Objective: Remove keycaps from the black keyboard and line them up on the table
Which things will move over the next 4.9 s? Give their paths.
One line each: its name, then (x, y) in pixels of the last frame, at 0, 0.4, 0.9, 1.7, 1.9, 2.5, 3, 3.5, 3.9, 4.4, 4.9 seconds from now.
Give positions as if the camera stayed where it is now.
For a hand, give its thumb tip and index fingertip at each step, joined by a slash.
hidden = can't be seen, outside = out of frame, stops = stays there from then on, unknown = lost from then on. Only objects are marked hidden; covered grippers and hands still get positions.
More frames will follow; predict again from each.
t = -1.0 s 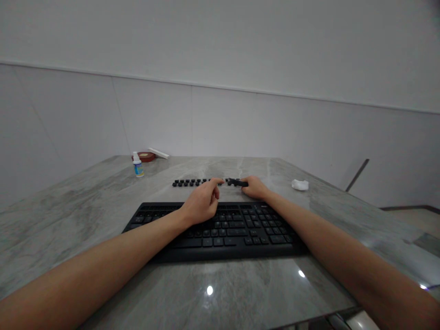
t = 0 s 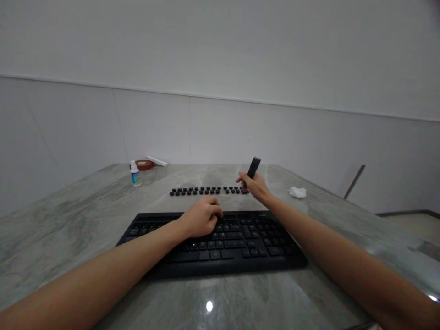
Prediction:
black pen-shaped prying tool: (246, 195) (260, 199) (265, 211) (270, 244) (266, 252) (258, 240) (246, 236) (239, 206) (238, 203) (237, 214) (238, 202)
left hand: (213, 216)/(223, 220) (213, 217)/(225, 221) (215, 216)/(224, 216) (216, 216)/(225, 216) (216, 217)/(225, 216) (216, 217)/(224, 216) (216, 217)/(224, 216) (220, 218)/(226, 216) (230, 228)/(232, 217) (228, 228)/(226, 222) (228, 227)/(232, 217)

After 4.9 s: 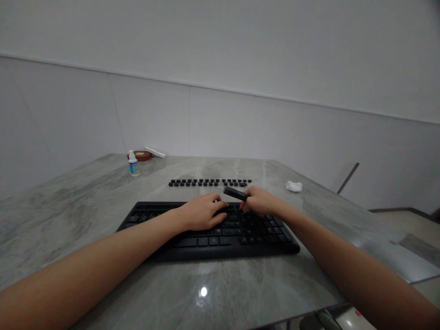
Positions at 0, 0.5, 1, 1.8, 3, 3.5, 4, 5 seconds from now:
black pen-shaped prying tool: (236, 193) (245, 190) (241, 184) (234, 186) (238, 184) (255, 179) (234, 219) (251, 183)
black keyboard: (208, 230) (208, 230) (208, 230) (201, 233) (198, 231) stops
left hand: (226, 216)/(230, 207) (230, 263)/(239, 209) (228, 265)/(239, 204) (226, 236)/(237, 211) (229, 229)/(239, 212) (227, 227)/(240, 205) (219, 209)/(220, 207) (217, 209)/(220, 206)
right hand: (247, 209)/(243, 209) (248, 210)/(245, 209) (243, 205)/(239, 201) (234, 204)/(227, 201) (237, 201)/(232, 204) (243, 194)/(239, 194) (244, 211)/(228, 210) (254, 185)/(255, 187)

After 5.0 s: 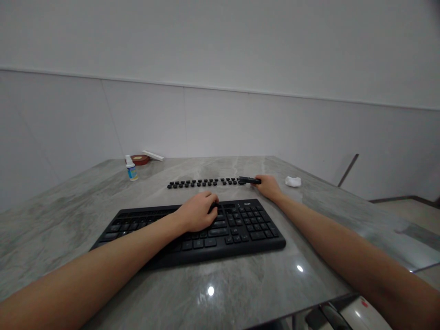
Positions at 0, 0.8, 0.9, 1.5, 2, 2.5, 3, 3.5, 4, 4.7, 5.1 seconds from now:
black pen-shaped prying tool: (250, 181) (260, 169) (259, 169) (256, 171) (254, 172) (255, 173) (255, 172) (258, 171) (256, 183) (263, 206) (256, 218)
left hand: (216, 209)/(219, 206) (216, 209)/(219, 206) (215, 209)/(219, 206) (216, 209)/(219, 206) (216, 209)/(218, 206) (216, 209)/(219, 206) (216, 209)/(219, 206) (216, 209)/(219, 206) (216, 209)/(220, 207) (222, 214)/(227, 213) (222, 214)/(227, 215)
right hand: (253, 183)/(254, 184) (258, 174)/(257, 179) (256, 174)/(255, 180) (254, 176)/(253, 182) (251, 177)/(251, 182) (251, 177)/(251, 182) (251, 177)/(250, 182) (252, 174)/(252, 180) (239, 182)/(242, 193) (237, 199)/(245, 205) (235, 205)/(244, 210)

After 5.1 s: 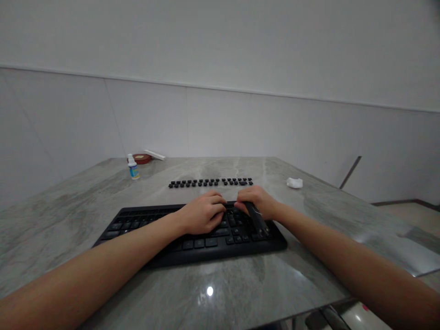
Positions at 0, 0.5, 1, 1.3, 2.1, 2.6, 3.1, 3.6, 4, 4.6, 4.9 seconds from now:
black pen-shaped prying tool: (257, 219) (238, 203) (236, 193) (235, 198) (234, 193) (242, 189) (243, 181) (249, 179) (244, 181) stops
left hand: (224, 214)/(228, 215) (225, 217)/(231, 216) (226, 218)/(234, 213) (226, 219)/(235, 213) (226, 218)/(234, 213) (228, 220)/(239, 213) stops
right hand: (237, 205)/(245, 211) (241, 204)/(245, 210) (240, 203)/(233, 205) (238, 205)/(233, 208) (238, 204)/(239, 206) (242, 207)/(237, 206) (240, 202)/(234, 203) (242, 199)/(238, 200) (239, 202)/(234, 202) (242, 199)/(237, 200) (241, 198)/(236, 199)

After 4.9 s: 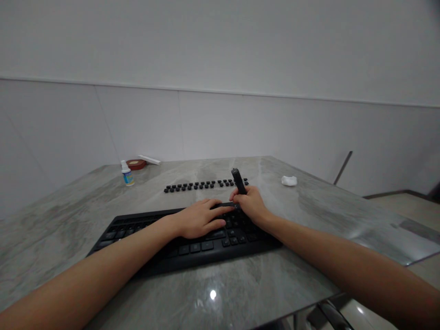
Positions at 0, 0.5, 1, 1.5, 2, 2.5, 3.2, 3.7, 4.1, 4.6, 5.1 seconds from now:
black pen-shaped prying tool: (239, 182) (254, 173) (232, 214) (230, 209) (253, 183) (255, 178) (255, 179) (254, 179) (253, 179) (263, 172) (269, 171)
black keycap: hidden hidden hidden hidden (257, 191) (257, 189) (255, 186) (252, 183) stops
right hand: (236, 199)/(231, 201) (245, 190)/(237, 188) (242, 211)/(235, 213) (236, 209)/(236, 214) (256, 189)/(256, 192) (257, 184)/(259, 185) (257, 184)/(257, 185) (258, 184)/(255, 183) (256, 183)/(255, 182) (265, 179)/(263, 177) (271, 179)/(270, 178)

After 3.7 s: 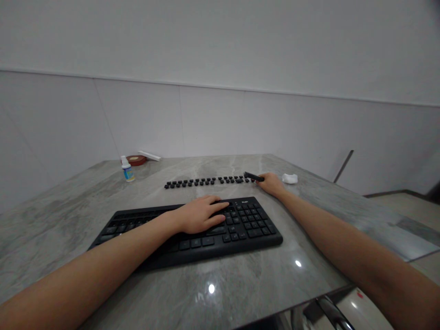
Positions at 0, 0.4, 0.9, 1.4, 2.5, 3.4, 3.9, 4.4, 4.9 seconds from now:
black pen-shaped prying tool: (254, 177) (254, 176) (263, 170) (270, 169) (242, 187) (232, 192) stops
black keyboard: (194, 231) (194, 231) (194, 231) (194, 231) (195, 230) (176, 238) (185, 237) stops
black keycap: hidden hidden hidden hidden hidden hidden (145, 174) (157, 180) (160, 182)
right hand: (258, 182)/(255, 180) (257, 181)/(255, 180) (265, 177)/(264, 175) (272, 177)/(271, 176) (245, 196)/(251, 201) (235, 198)/(240, 205) stops

